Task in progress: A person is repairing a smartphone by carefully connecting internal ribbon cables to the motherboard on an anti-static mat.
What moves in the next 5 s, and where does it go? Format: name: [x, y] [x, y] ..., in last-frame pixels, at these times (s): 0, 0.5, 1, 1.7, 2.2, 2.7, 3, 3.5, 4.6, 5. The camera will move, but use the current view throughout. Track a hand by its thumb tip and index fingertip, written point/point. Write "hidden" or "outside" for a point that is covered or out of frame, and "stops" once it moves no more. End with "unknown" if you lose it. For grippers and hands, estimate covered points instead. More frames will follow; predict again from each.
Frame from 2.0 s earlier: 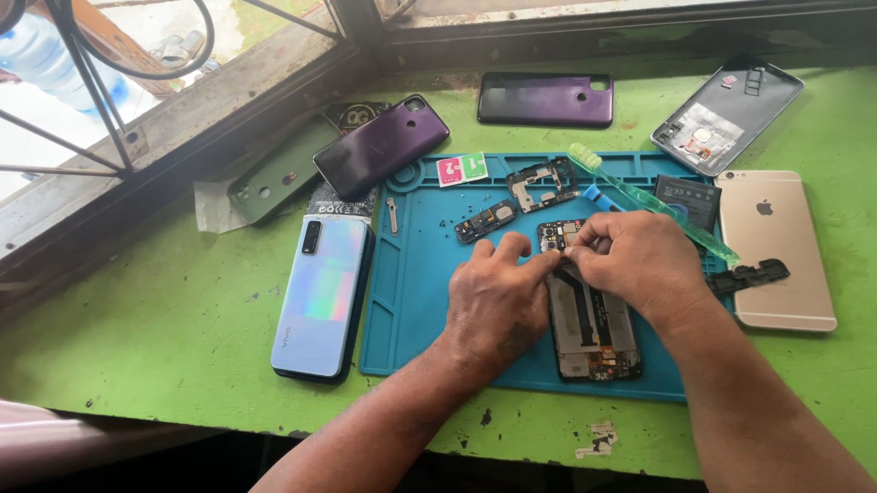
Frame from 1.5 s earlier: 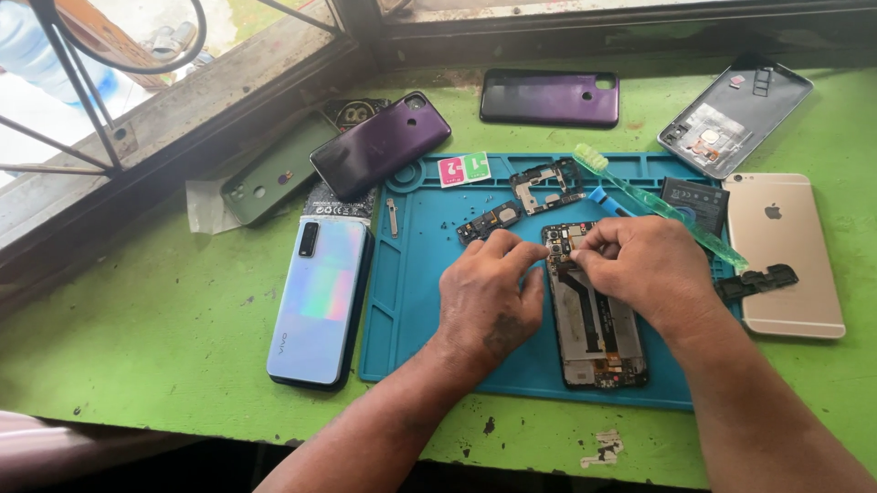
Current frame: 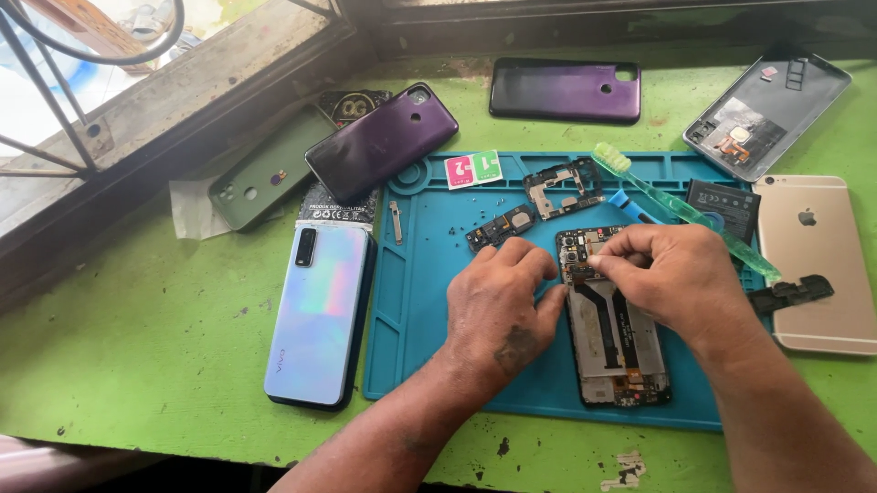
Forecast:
left hand: [567, 289]/[549, 277] [567, 290]/[552, 271] [568, 289]/[569, 253] [569, 289]/[577, 262] [570, 289]/[575, 261] [570, 286]/[575, 265] [563, 291]/[575, 266] [551, 288]/[577, 265] [554, 286]/[561, 257] [555, 286]/[575, 264]

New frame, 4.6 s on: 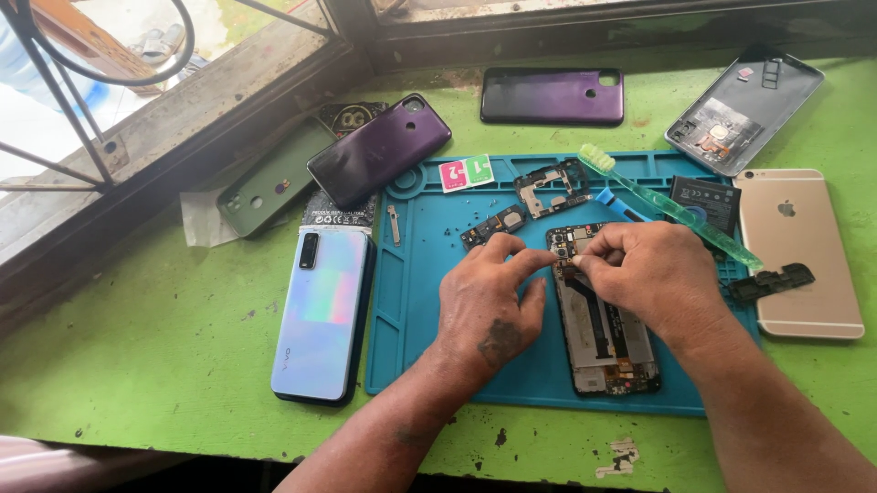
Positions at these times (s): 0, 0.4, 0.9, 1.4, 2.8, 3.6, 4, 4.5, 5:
left hand: [545, 281]/[551, 253] [545, 280]/[564, 259] [537, 278]/[560, 264] [528, 285]/[562, 265] [525, 281]/[560, 265] [523, 279]/[558, 264] [526, 283]/[559, 264] [536, 277]/[559, 265] [535, 277]/[556, 263]
right hand: [582, 260]/[587, 261] [582, 260]/[587, 261] [598, 253]/[587, 259] [596, 254]/[586, 258] [598, 253]/[590, 259] [595, 249]/[591, 252] [596, 254]/[589, 255] [594, 257]/[591, 254] [601, 253]/[591, 244]

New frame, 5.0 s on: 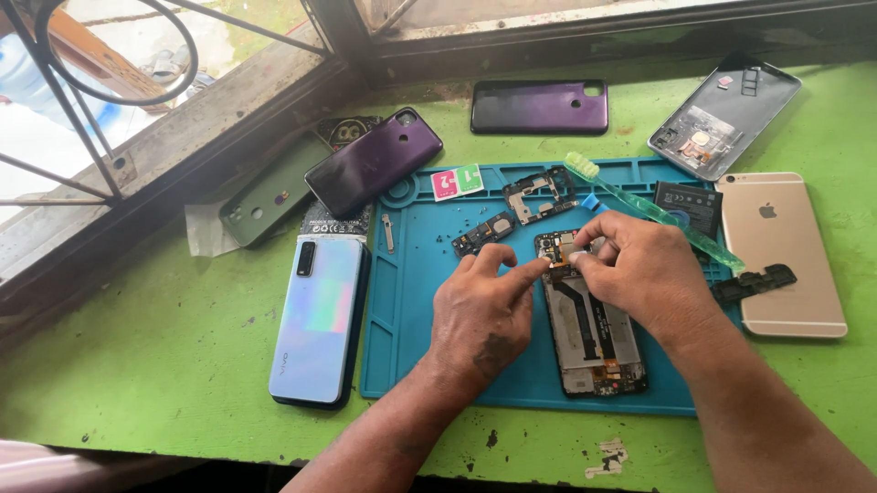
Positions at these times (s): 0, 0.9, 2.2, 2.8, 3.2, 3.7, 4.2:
left hand: [522, 281]/[543, 267] [522, 283]/[547, 270] [522, 281]/[542, 272] [526, 286]/[532, 271] [536, 290]/[533, 273] [540, 326]/[529, 276] [550, 325]/[526, 270]

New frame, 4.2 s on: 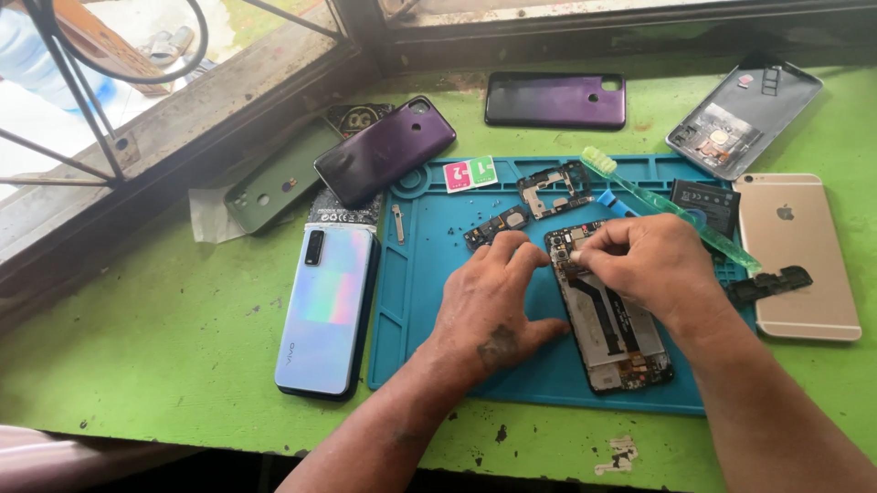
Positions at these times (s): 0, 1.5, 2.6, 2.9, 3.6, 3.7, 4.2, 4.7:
left hand: [562, 322]/[540, 265] [562, 323]/[562, 260] [564, 323]/[564, 262] [563, 322]/[567, 267] [567, 313]/[568, 264] [568, 310]/[569, 263] [562, 307]/[559, 259] [560, 307]/[547, 261]

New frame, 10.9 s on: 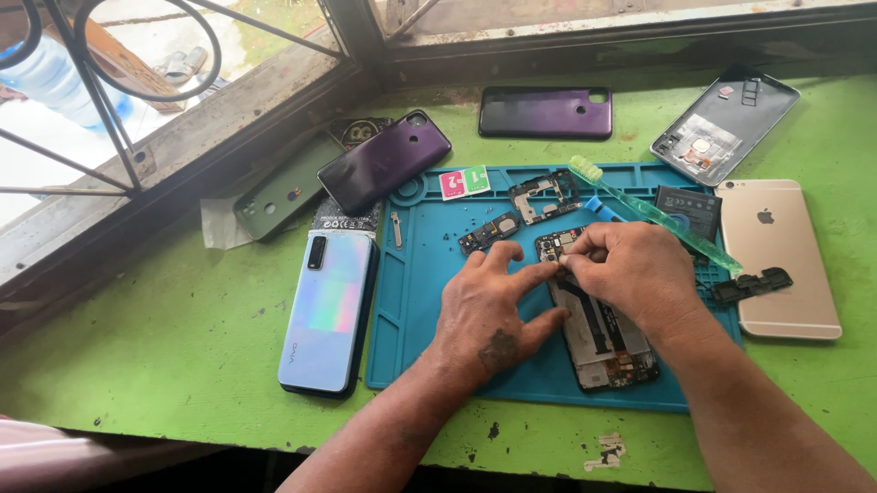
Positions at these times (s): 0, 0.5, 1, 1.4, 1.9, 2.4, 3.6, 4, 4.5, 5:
left hand: [568, 311]/[552, 267] [568, 310]/[555, 268] [576, 308]/[555, 269] [575, 306]/[552, 263] [561, 304]/[547, 266] [559, 303]/[541, 262] [558, 301]/[555, 271] [569, 300]/[555, 267] [556, 300]/[541, 263] [554, 301]/[552, 269]

